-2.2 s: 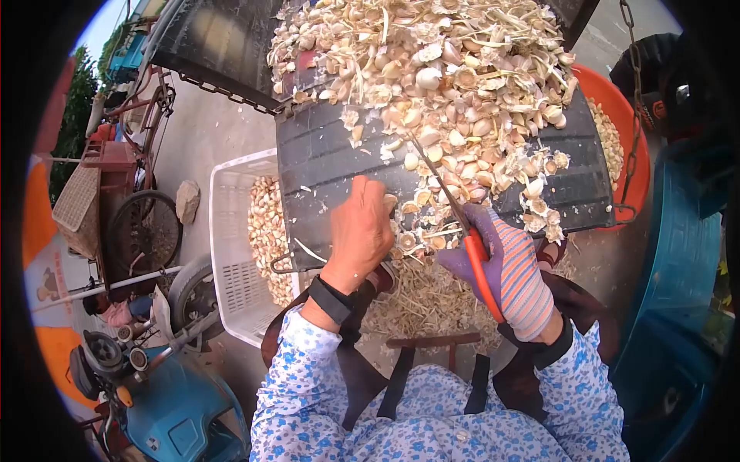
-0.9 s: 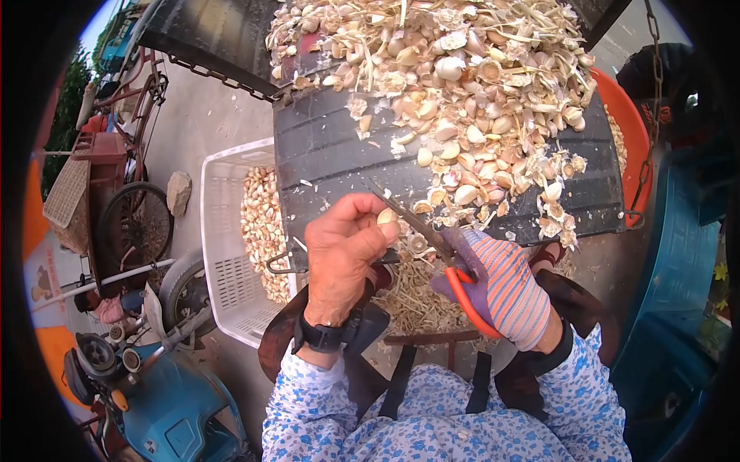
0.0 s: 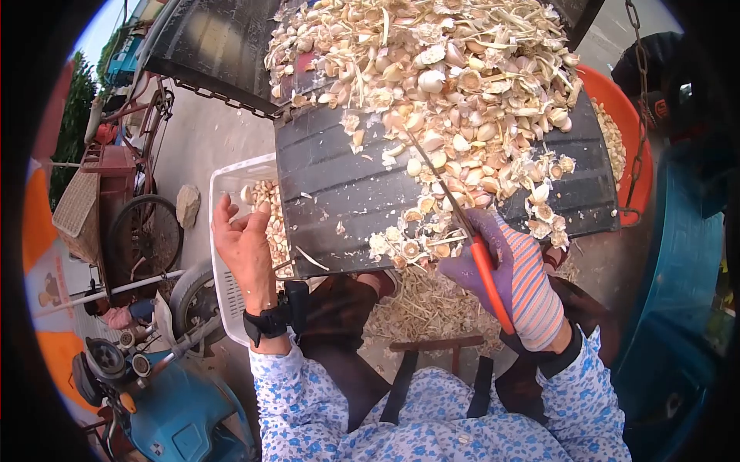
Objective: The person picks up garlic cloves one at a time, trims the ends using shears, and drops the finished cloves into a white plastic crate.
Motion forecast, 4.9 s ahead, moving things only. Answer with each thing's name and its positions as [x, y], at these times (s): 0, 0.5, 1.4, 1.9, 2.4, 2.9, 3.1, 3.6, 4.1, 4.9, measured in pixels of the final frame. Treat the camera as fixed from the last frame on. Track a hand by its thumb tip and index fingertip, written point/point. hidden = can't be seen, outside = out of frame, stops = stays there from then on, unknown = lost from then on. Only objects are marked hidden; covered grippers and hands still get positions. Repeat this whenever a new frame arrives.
orange-handled shears: [468, 228] [497, 212] [492, 213] [541, 230] [658, 231] [597, 217] [571, 206] [522, 208] [455, 263] [448, 269]
small handful of garlic cloves: hidden [416, 167] [390, 190] [439, 164] hidden hidden hidden hidden hidden hidden
garlic clove: hidden hidden hidden hidden hidden hidden [394, 198] [394, 204] [400, 235] [390, 235]
left hand: [258, 206]/[246, 197] [414, 177]/[411, 161] [391, 183]/[395, 183] [401, 126]/[442, 137] [581, 106]/[563, 96] [426, 222]/[439, 189] [364, 220]/[363, 196] [395, 205]/[391, 195] [407, 244]/[404, 223] [396, 241]/[393, 225]
right hand: [444, 269]/[462, 218] [468, 252]/[488, 203] [458, 250]/[481, 206] [515, 272]/[539, 209] [635, 259]/[638, 229] [564, 237]/[573, 198] [539, 233]/[547, 192] [489, 248]/[506, 213] [457, 298]/[467, 248] [440, 309]/[448, 265]

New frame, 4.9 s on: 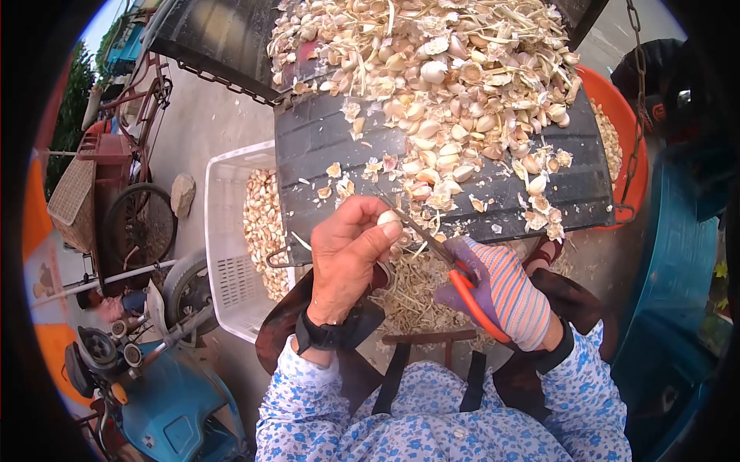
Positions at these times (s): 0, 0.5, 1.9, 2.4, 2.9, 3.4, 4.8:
orange-handled shears: [446, 255] [490, 205] [480, 171] [478, 168] [460, 192] [476, 186] [528, 199]
left hand: [395, 224]/[392, 209] [386, 204]/[386, 186] [423, 212]/[422, 196] [419, 193]/[428, 196] [397, 193]/[416, 208] [427, 222]/[426, 210] [389, 207]/[385, 192]
right hand: [437, 295]/[446, 251] [464, 248]/[481, 224] [437, 204]/[452, 185] [438, 202]/[453, 184] [416, 227]/[441, 172] [436, 222]/[452, 177] [496, 230]/[514, 221]

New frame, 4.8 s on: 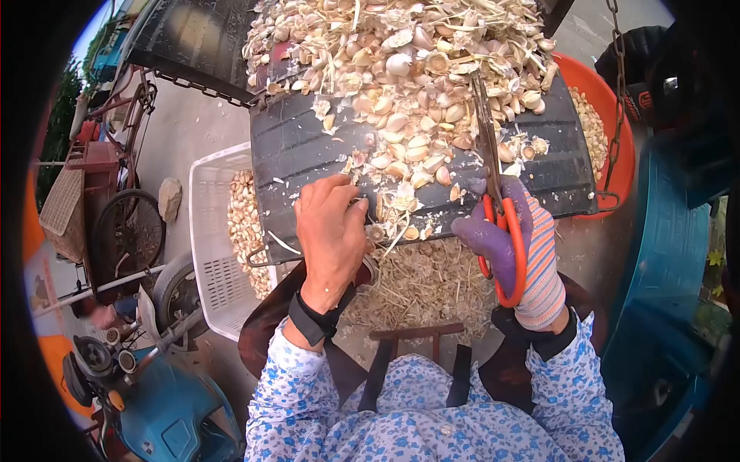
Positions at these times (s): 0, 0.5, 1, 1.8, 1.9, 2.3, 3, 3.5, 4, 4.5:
orange-handled shears: [495, 187] [497, 197] [488, 198] [488, 178] [489, 180] [507, 177] [450, 175] [454, 188] [456, 182] [413, 237]
garlic clove: hidden hidden [405, 197] [192, 190] hidden hidden hidden hidden hidden hidden
garlic clove: hidden hidden hidden hidden hidden hidden [389, 215] [404, 223] [414, 244] [359, 227]
left hand: [357, 202]/[352, 188] [399, 182]/[403, 165] [409, 206]/[409, 193] [207, 199]/[221, 196] [253, 193]/[259, 188] [384, 179]/[385, 170] [377, 205]/[386, 198] [404, 231]/[408, 214] [404, 245]/[414, 231] [353, 229]/[361, 208]
right hand: [462, 221]/[481, 211] [466, 236]/[486, 209] [449, 235]/[472, 185] [461, 214]/[456, 185] [457, 217]/[462, 191] [477, 214]/[481, 194] [405, 219]/[429, 163] [413, 225]/[435, 200] [434, 220]/[430, 209] [412, 281]/[425, 221]

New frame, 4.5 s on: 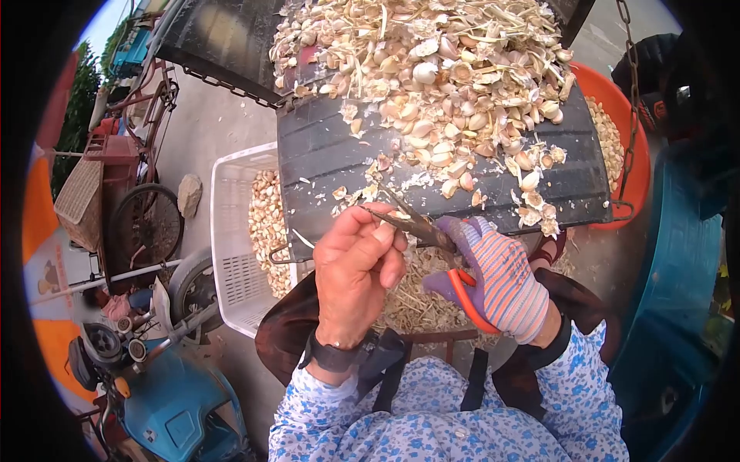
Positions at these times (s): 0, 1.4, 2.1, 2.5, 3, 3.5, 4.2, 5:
orange-handled shears: [437, 238] [462, 215] [445, 249] [510, 183] [522, 189] [477, 194] [541, 179] [452, 211]
garlic clove: hidden [377, 186] [387, 214] hidden hidden hidden hidden hidden
garlic clove: hidden hidden hidden hidden hidden hidden [453, 157] [402, 180]
left hand: [382, 227]/[390, 208] [383, 186]/[381, 183] [394, 219]/[392, 211] [343, 174]/[343, 163] [420, 173]/[419, 170] [360, 166]/[373, 162] [451, 162]/[454, 148] [408, 184]/[408, 175]
right hand: [434, 280]/[449, 223] [437, 253]/[459, 211] [440, 281]/[447, 240] [489, 214]/[484, 195] [490, 223]/[502, 206] [447, 232]/[466, 205] [505, 212]/[522, 208] [455, 247]/[467, 201]

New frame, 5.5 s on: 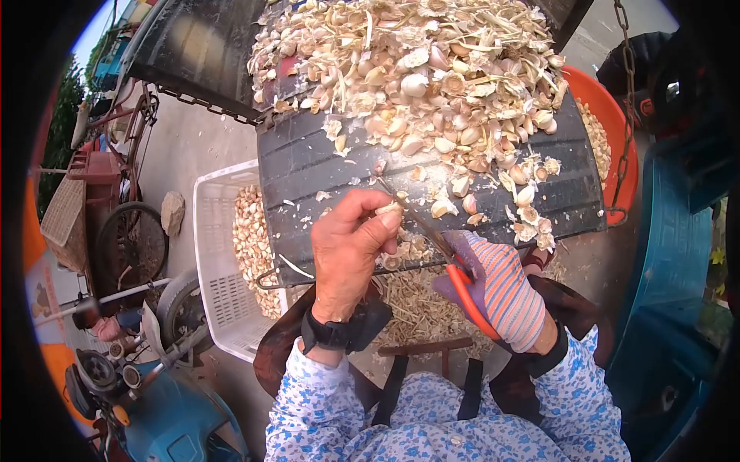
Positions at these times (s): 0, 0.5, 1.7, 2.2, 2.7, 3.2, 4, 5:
orange-handled shears: [443, 246] [553, 195] [536, 207] [453, 257] [455, 263] [461, 274] [574, 210] [513, 204]
garlic clove: hidden hidden [481, 248] [409, 236] [408, 244] [403, 249] hidden hidden
left hand: [390, 212]/[387, 205] [377, 207]/[375, 190] [478, 251]/[479, 228] [421, 248]/[408, 219] [418, 258]/[409, 235] [417, 257]/[405, 244] [472, 203]/[470, 203] [374, 214]/[372, 195]
right hand: [441, 280]/[446, 241] [518, 225]/[529, 198] [502, 243]/[512, 225] [476, 289]/[471, 245] [469, 290]/[463, 248] [460, 315]/[457, 268] [547, 245]/[552, 216] [484, 245]/[495, 209]

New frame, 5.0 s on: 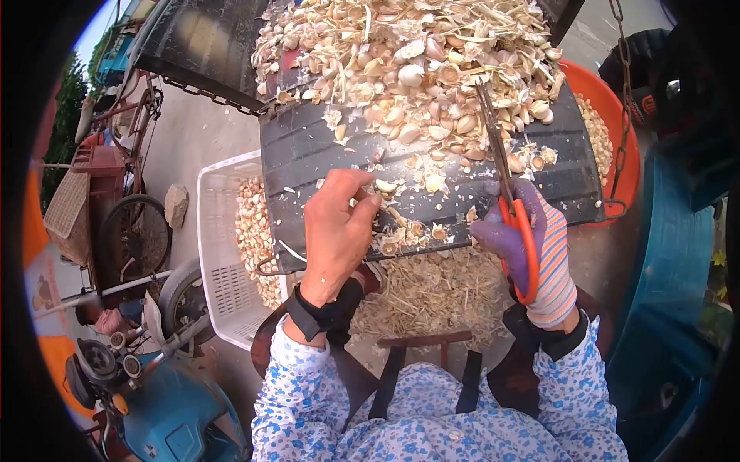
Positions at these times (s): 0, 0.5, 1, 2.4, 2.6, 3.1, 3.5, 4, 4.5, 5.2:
orange-handled shears: [506, 188] [533, 194] [538, 194] [455, 236] [463, 245] [522, 202] [514, 207] [532, 184] [553, 186] [522, 184]
garlic clove: hidden hidden hidden hidden hidden hidden [424, 175] [410, 188] hidden hidden
left hand: [370, 198]/[369, 180] [370, 174]/[372, 167] [390, 186]/[383, 179] [403, 205]/[405, 194] [406, 205]/[409, 196] [435, 184]/[435, 171] [421, 179]/[423, 163] [390, 176]/[406, 173] [356, 103]/[365, 113] [378, 112]/[380, 106]
right hand: [478, 228]/[489, 194] [503, 233]/[517, 209] [506, 236]/[521, 206] [471, 267]/[469, 230] [463, 278]/[465, 239] [495, 243]/[516, 207] [488, 246]/[508, 202] [499, 216]/[512, 184] [523, 218]/[529, 182] [491, 216]/[501, 183]

